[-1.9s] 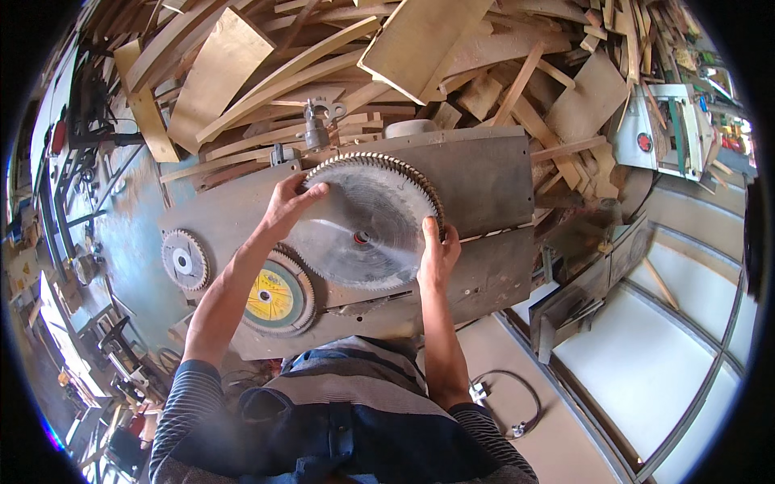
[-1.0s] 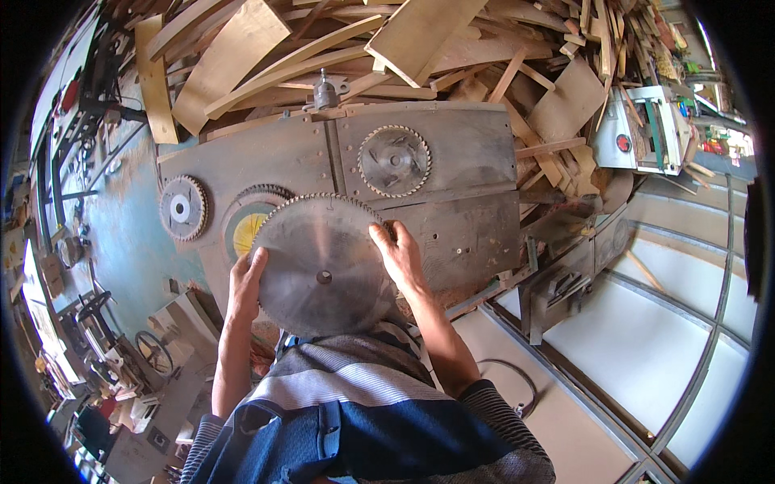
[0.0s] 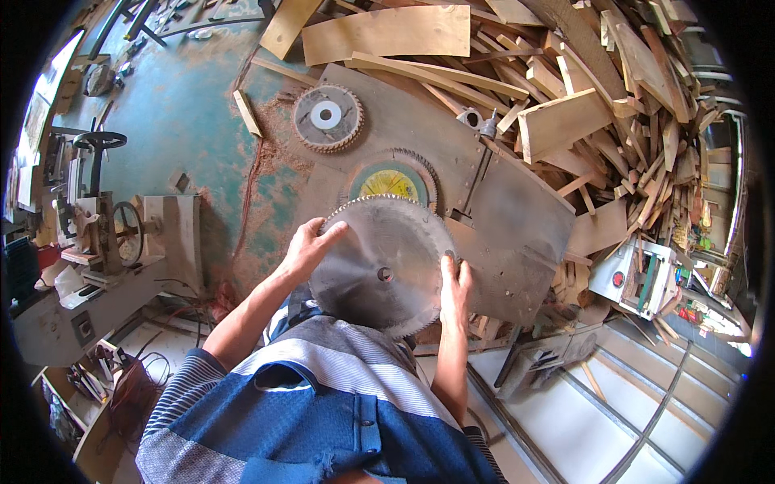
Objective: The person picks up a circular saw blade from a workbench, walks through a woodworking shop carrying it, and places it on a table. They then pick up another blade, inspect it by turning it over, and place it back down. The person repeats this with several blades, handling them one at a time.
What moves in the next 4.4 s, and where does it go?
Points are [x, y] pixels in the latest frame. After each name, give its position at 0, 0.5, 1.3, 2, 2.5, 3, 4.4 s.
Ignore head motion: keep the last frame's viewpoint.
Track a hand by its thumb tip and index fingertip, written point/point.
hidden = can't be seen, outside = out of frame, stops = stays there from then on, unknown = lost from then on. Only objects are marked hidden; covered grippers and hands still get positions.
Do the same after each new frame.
stack of large circular saw blades: [383, 266] [374, 281] [311, 271] [178, 221] [189, 207] [203, 207] [201, 145]
left hand: [345, 227]/[337, 234] [327, 248]/[325, 251] [256, 237]/[261, 238] [136, 213]/[147, 214] [145, 187]/[154, 191] [159, 180]/[166, 185] [157, 139]/[164, 144]
right hand: [449, 256]/[449, 260] [429, 267]/[432, 268] [365, 257]/[377, 255] [193, 183]/[218, 175] [216, 172]/[243, 168] [237, 182]/[262, 187] [238, 105]/[268, 97]

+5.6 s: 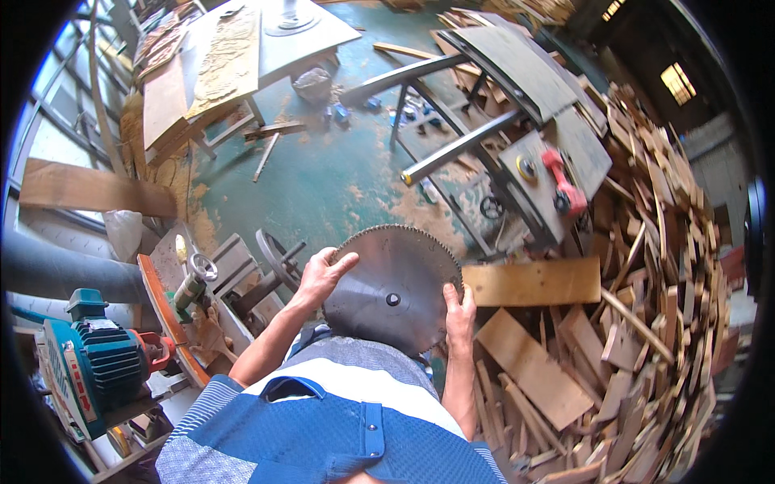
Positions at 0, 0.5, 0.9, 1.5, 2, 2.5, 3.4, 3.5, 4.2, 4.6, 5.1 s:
stack of large circular saw blades: [392, 290] [386, 180] [367, 122] [298, 58] [287, 36] [330, 17] [343, 34] stops
stack of small circular saw blades: [292, 21] [292, 21] [292, 21] [292, 21] [292, 21] [292, 21] [292, 21] [292, 21] [292, 21] [295, 27] [308, 22]
left hand: [356, 259]/[339, 253] [345, 170]/[341, 181] [334, 115]/[331, 128] [273, 59]/[271, 71] [257, 53]/[258, 62] [303, 30]/[303, 42] [337, 64]/[343, 73] [337, 64]/[343, 73] [340, 62]/[345, 75] [333, 60]/[338, 75] [333, 59]/[341, 73]
right hand: [448, 285]/[452, 282] [431, 167]/[437, 169] [410, 115]/[416, 122] [336, 56]/[342, 62] [311, 32]/[317, 36] [347, 16]/[351, 22] [328, 33]/[326, 36] [329, 33]/[327, 37] [346, 30]/[342, 27] [296, 33]/[290, 26] [309, 25]/[309, 18]

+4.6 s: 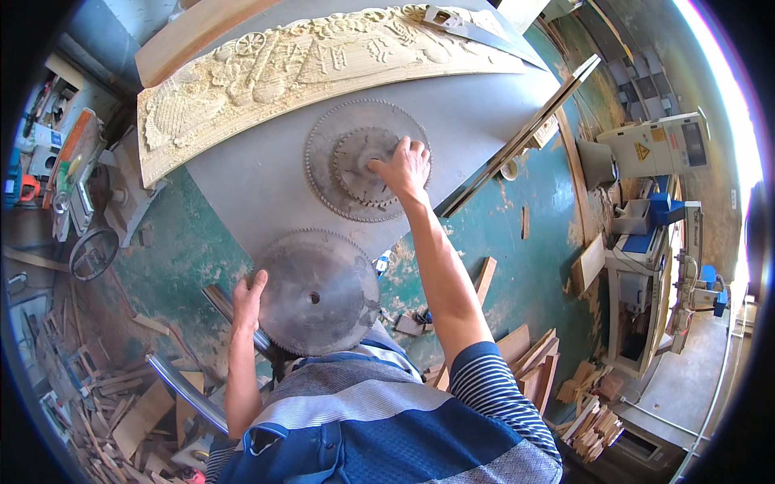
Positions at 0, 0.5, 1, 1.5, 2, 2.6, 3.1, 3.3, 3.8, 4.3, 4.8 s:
large grey circular saw blade: [363, 160] [363, 160] [363, 160] [363, 160] [363, 160] [370, 158] [362, 155] [360, 166] [313, 274] [312, 288] [310, 287]
stack of small circular saw blades: [369, 165] [396, 186] [412, 208] [461, 141] [456, 135] stops
left hand: [263, 271]/[262, 274] [263, 270]/[263, 279] [262, 271]/[261, 273] [261, 273]/[258, 274] [257, 276]/[244, 273] [322, 178]/[314, 185] [300, 158]/[290, 163] [294, 158]/[288, 164] [254, 273]/[254, 279] [245, 291]/[247, 288] [247, 273]/[262, 274]
right hand: [375, 167]/[404, 147] [404, 186]/[439, 177] [436, 213]/[436, 210] [474, 159]/[470, 160] [433, 174]/[445, 170] [426, 178]/[431, 185] [416, 178]/[416, 181] [417, 185]/[421, 192] [381, 292]/[386, 283] [392, 268]/[399, 268] [355, 259]/[358, 270]

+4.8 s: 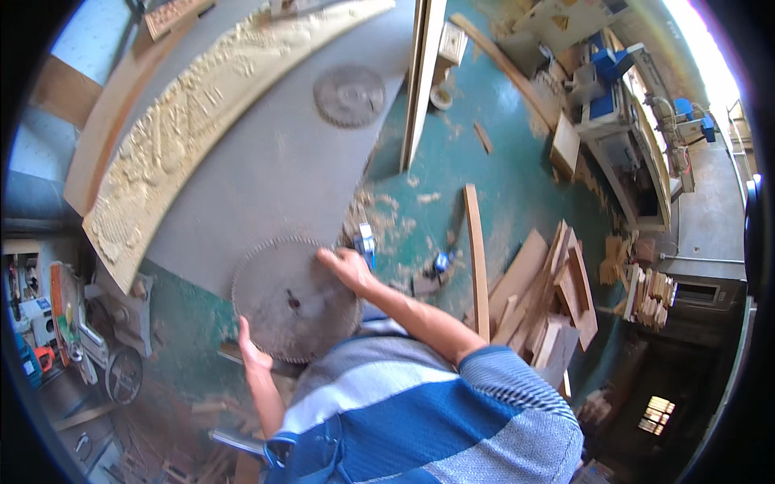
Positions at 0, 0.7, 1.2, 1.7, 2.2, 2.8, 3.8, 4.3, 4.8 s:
large grey circular saw blade: [294, 299] [347, 270] [456, 198] [523, 164] [558, 138] [601, 170] [634, 222] [638, 274] [631, 325]
left hand: [241, 316]/[257, 310] [299, 270]/[298, 277] [446, 164]/[431, 169] [530, 124]/[521, 129] [571, 108]/[564, 111] [614, 151]/[608, 151] [646, 213]/[641, 213] [650, 269]/[645, 268] [642, 327]/[638, 325]
right hand: [321, 254]/[334, 262] [404, 242]/[393, 250] [504, 201]/[490, 201] [556, 191]/[544, 188] [578, 167]/[567, 167] [614, 197]/[606, 194] [637, 240]/[632, 237] [638, 289]/[633, 287] [629, 333]/[624, 330]

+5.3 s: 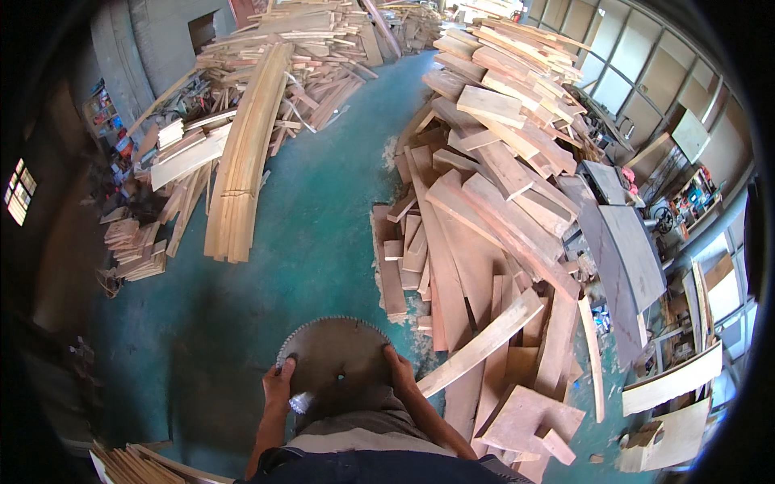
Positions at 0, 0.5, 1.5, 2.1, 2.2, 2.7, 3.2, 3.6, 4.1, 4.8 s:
large grey circular saw blade: [338, 368] [325, 236] [349, 99] [368, 66] [372, 64] [387, 51] [395, 37] [406, 34] [416, 30] [434, 28]
left hand: [291, 362]/[289, 365] [288, 228]/[287, 239] [326, 95]/[327, 99] [355, 56]/[355, 60] [360, 54]/[360, 58] [375, 43]/[375, 48] [385, 30]/[384, 34] [397, 28]/[397, 32] [408, 25]/[408, 28] [428, 23]/[427, 25]
right hand: [388, 348]/[379, 355] [366, 219]/[360, 231] [375, 91]/[371, 100] [390, 69]/[386, 78] [392, 68]/[388, 75] [404, 52]/[401, 57] [409, 39]/[407, 42] [418, 37]/[415, 40] [428, 32]/[426, 35] [444, 31]/[441, 32]

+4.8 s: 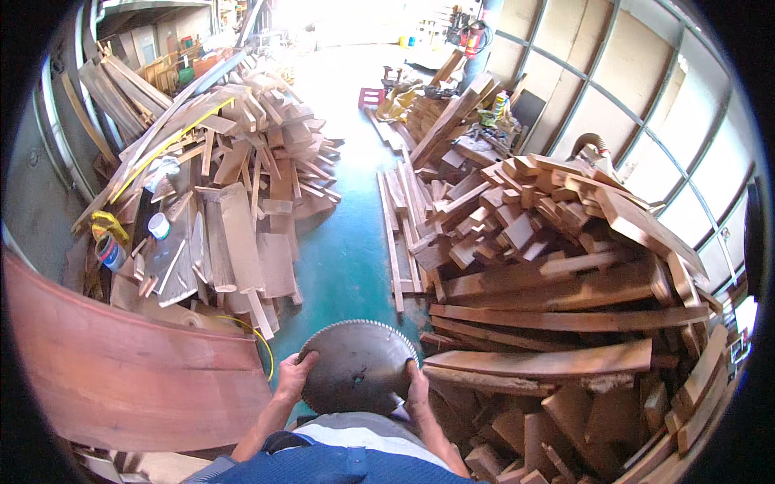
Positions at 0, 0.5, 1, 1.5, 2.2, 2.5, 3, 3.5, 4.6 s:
large grey circular saw blade: [358, 369] [349, 239] [353, 160] [366, 114] [360, 81] [361, 71] [350, 63] [347, 57] [362, 44]
left hand: [314, 356]/[314, 359] [315, 227]/[316, 233] [330, 146]/[330, 152] [347, 105]/[347, 110] [347, 73]/[347, 79] [348, 65]/[348, 70] [338, 58]/[338, 64] [338, 52]/[338, 57] [357, 39]/[357, 41]
right hand: [411, 363]/[400, 368] [392, 229]/[385, 238] [385, 162]/[379, 167] [391, 111]/[388, 119] [378, 80]/[375, 86] [376, 70]/[373, 76] [362, 61]/[360, 66] [359, 56]/[357, 60] [372, 46]/[370, 49]

